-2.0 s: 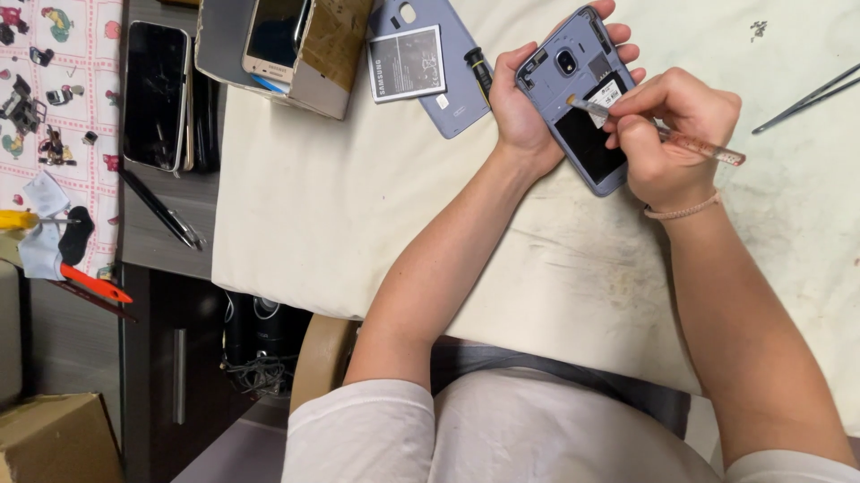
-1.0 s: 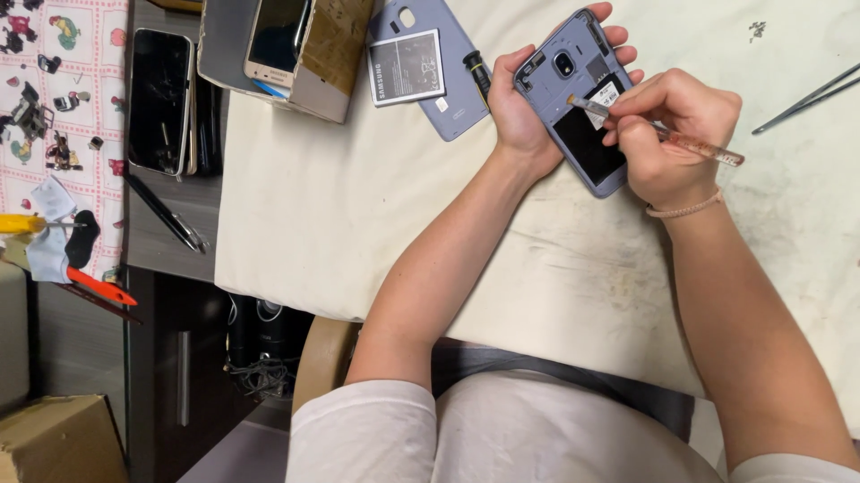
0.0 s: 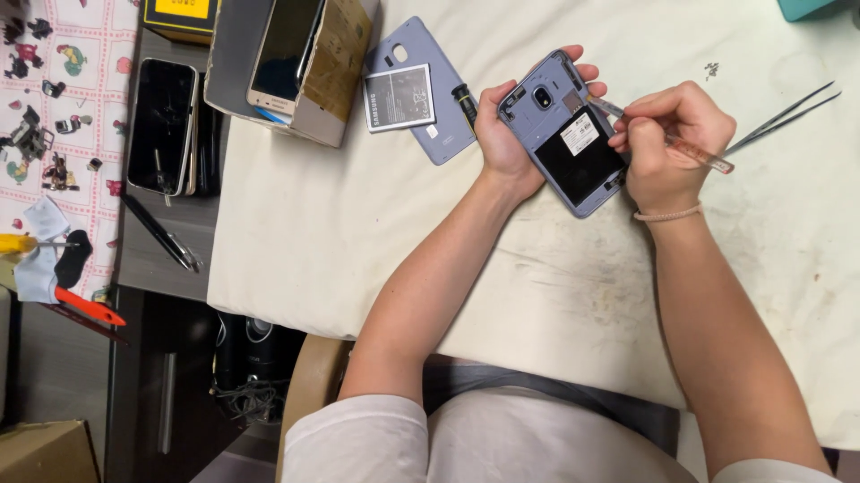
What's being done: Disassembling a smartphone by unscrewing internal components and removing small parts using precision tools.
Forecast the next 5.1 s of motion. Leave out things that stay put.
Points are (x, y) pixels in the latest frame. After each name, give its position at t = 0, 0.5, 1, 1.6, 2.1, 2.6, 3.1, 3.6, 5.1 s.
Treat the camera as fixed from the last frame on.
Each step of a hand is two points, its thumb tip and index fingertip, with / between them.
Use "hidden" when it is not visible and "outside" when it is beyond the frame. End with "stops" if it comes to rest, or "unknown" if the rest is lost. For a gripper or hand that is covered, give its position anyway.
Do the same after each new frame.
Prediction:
small brush with clear pink handle: (660, 136) (647, 131) (643, 139) (626, 145) (607, 154) (591, 142) (605, 130) (629, 110) (617, 127)
right hand: (645, 117)/(634, 117) (634, 114)/(625, 114) (622, 123)/(612, 122) (607, 130)/(600, 129) (583, 136)/(583, 136) (574, 127)/(571, 123) (583, 112)/(582, 110) (612, 92)/(610, 88) (599, 109)/(598, 110)

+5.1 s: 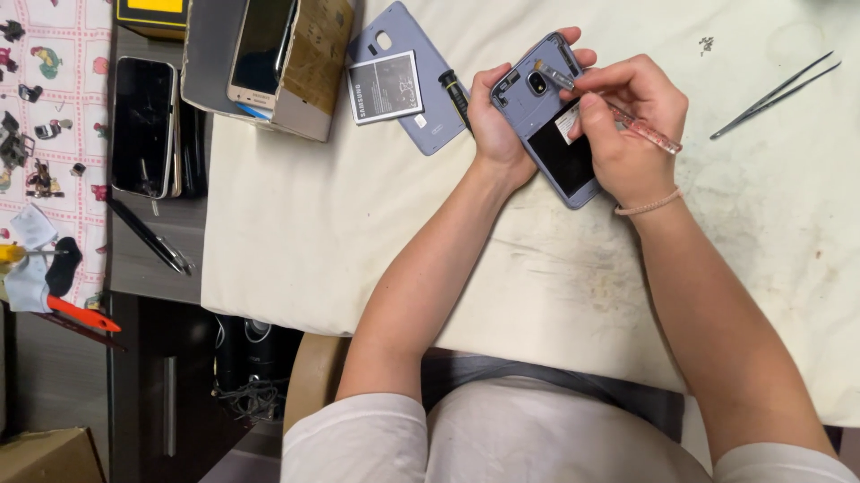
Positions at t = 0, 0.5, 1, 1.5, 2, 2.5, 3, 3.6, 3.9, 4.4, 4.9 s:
small brush with clear pink handle: (609, 109) (630, 97) (630, 102) (621, 110) (642, 95) (634, 108) (629, 113) (646, 102) (656, 103) (629, 118) (646, 113)
right hand: (589, 91)/(588, 91) (610, 76)/(607, 79) (611, 84)/(607, 84) (600, 101)/(594, 95) (621, 77)/(618, 76) (614, 93)/(610, 91) (607, 105)/(603, 101) (627, 89)/(624, 85) (635, 89)/(631, 90) (606, 109)/(601, 107) (625, 101)/(616, 99)

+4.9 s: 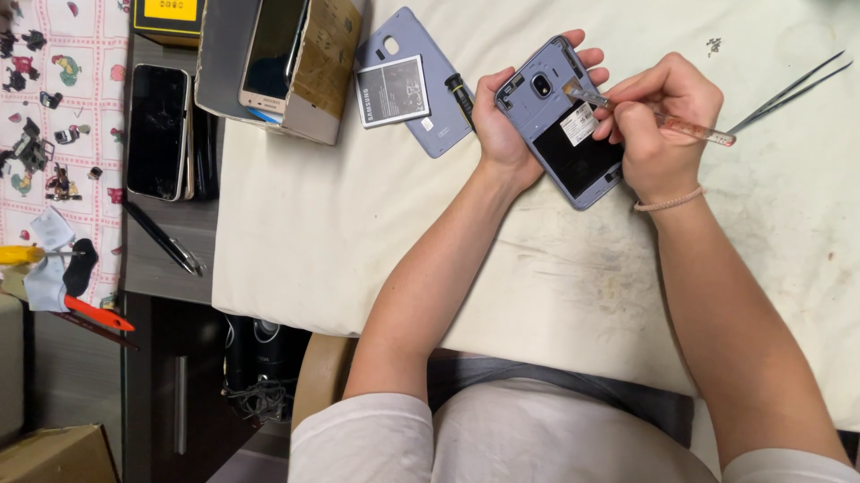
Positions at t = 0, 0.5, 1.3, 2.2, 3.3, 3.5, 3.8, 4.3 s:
small brush with clear pink handle: (652, 115) (662, 102) (648, 120) (678, 110) (659, 133) (665, 131) (667, 135) (659, 138)
left hand: (511, 68)/(576, 37) (511, 69)/(576, 36) (510, 69)/(577, 36) (512, 69)/(577, 37) (511, 67)/(579, 34) (512, 67)/(579, 34) (513, 67)/(579, 34) (496, 82)/(537, 61)
right hand: (630, 104)/(621, 101) (645, 93)/(641, 91) (626, 109)/(617, 107) (657, 99)/(648, 96) (621, 115)/(629, 104) (627, 109)/(630, 105) (632, 117)/(636, 113) (621, 112)/(627, 113)

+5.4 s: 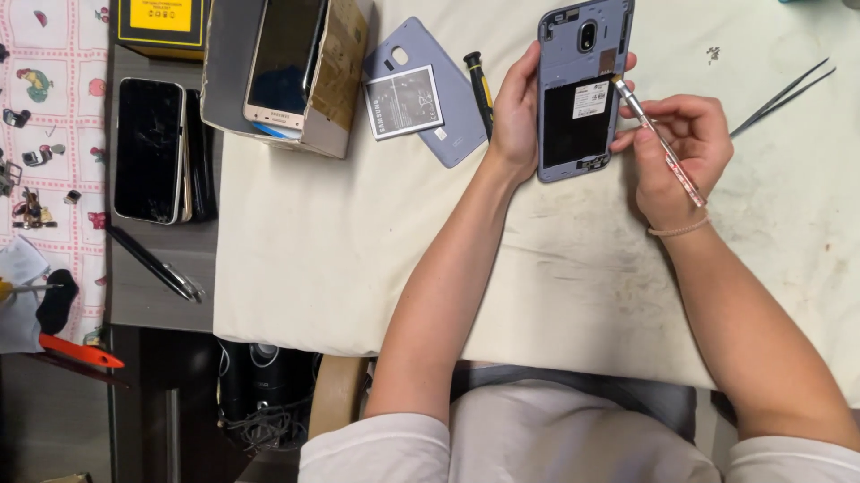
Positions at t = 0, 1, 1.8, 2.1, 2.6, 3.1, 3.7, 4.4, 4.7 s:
opened blue-gray smartphone: (580, 89) (574, 88) (573, 86) (566, 82) (548, 78) (548, 79) (547, 79) (540, 63) (535, 58)
small brush with clear pink handle: (658, 140) (657, 148) (669, 165) (665, 164) (659, 160) (660, 161) (653, 163) (617, 179) (609, 180)
left hand: (539, 42)/(617, 42) (531, 39)/(605, 34) (528, 37)/(603, 34) (516, 37)/(589, 27) (496, 40)/(554, 35) (493, 39)/(559, 33) (491, 41)/(564, 35) (486, 49)/(550, 5) (483, 47)/outside
right hand: (644, 122)/(654, 113) (643, 128)/(648, 129) (652, 152)/(650, 150) (647, 151)/(644, 149) (641, 150)/(638, 148) (641, 150)/(638, 147) (629, 151)/(630, 149) (595, 167)/(599, 165) (586, 171)/(588, 167)

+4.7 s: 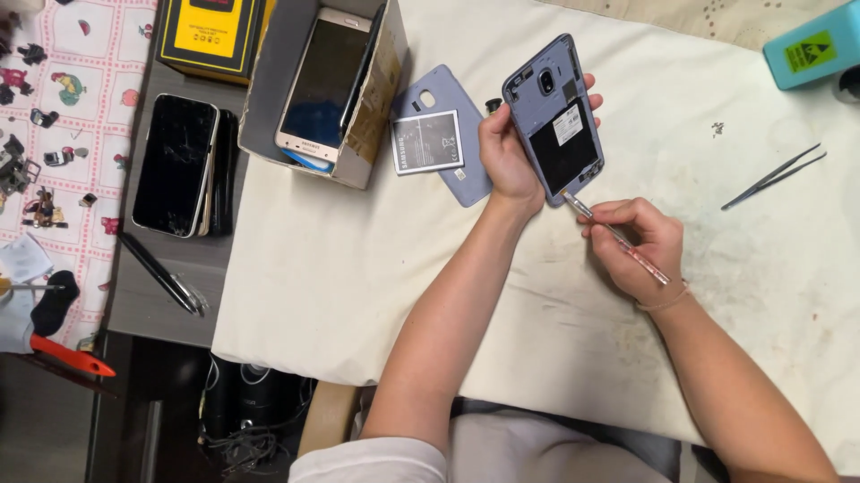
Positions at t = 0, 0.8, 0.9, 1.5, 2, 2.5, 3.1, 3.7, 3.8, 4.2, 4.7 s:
opened blue-gray smartphone: (555, 119) (557, 124) (557, 123) (557, 127) (555, 129) (557, 132) (558, 135) (567, 136) stops
small brush with clear pink handle: (615, 237) (620, 241) (627, 237) (636, 233) (644, 222) (653, 212) (655, 208) (652, 192) (656, 192) (592, 197) (589, 200)
left hand: (507, 104)/(568, 69) (507, 104)/(572, 72) (507, 104)/(572, 73) (505, 104)/(572, 76) (506, 104)/(571, 81) (505, 102)/(571, 90) (510, 102)/(576, 100) (519, 101)/(592, 91) (521, 101)/(592, 89) (512, 86)/(590, 88) (511, 87)/(589, 96)
right hand: (594, 227)/(597, 223) (600, 227)/(604, 226) (602, 225)/(606, 223) (617, 218)/(623, 223) (624, 207)/(627, 208) (636, 200)/(639, 198) (639, 195)/(642, 194) (635, 176)/(642, 172) (640, 176)/(647, 162) (569, 173)/(574, 165) (563, 178)/(571, 177)

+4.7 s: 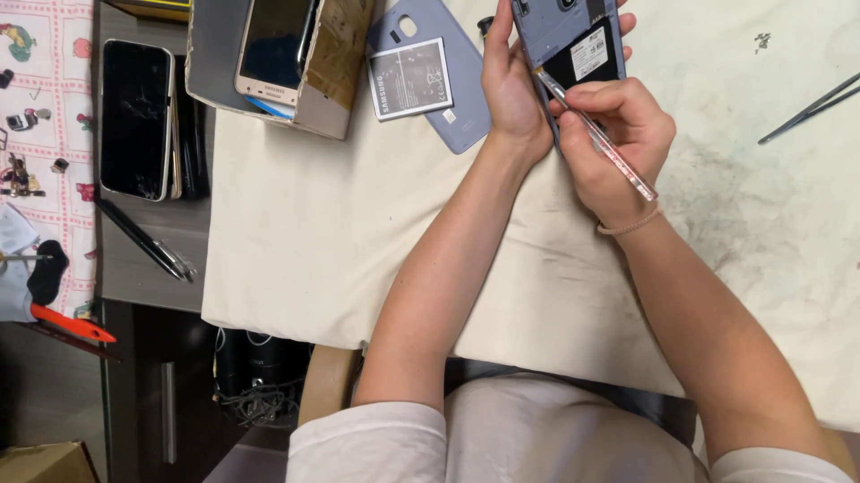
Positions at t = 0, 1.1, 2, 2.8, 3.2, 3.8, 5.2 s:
small brush with clear pink handle: (597, 134) (613, 161) (632, 187) (606, 127) (603, 130) (647, 98) (601, 137)
left hand: outside/(600, 2) (508, 8)/(562, 17) outside stops
right hand: (566, 108)/(575, 107) (585, 140)/(584, 136) (597, 166)/(598, 163) (617, 142)/(614, 122) (615, 142)/(596, 117) (659, 112)/(643, 87) (614, 151)/(596, 126)

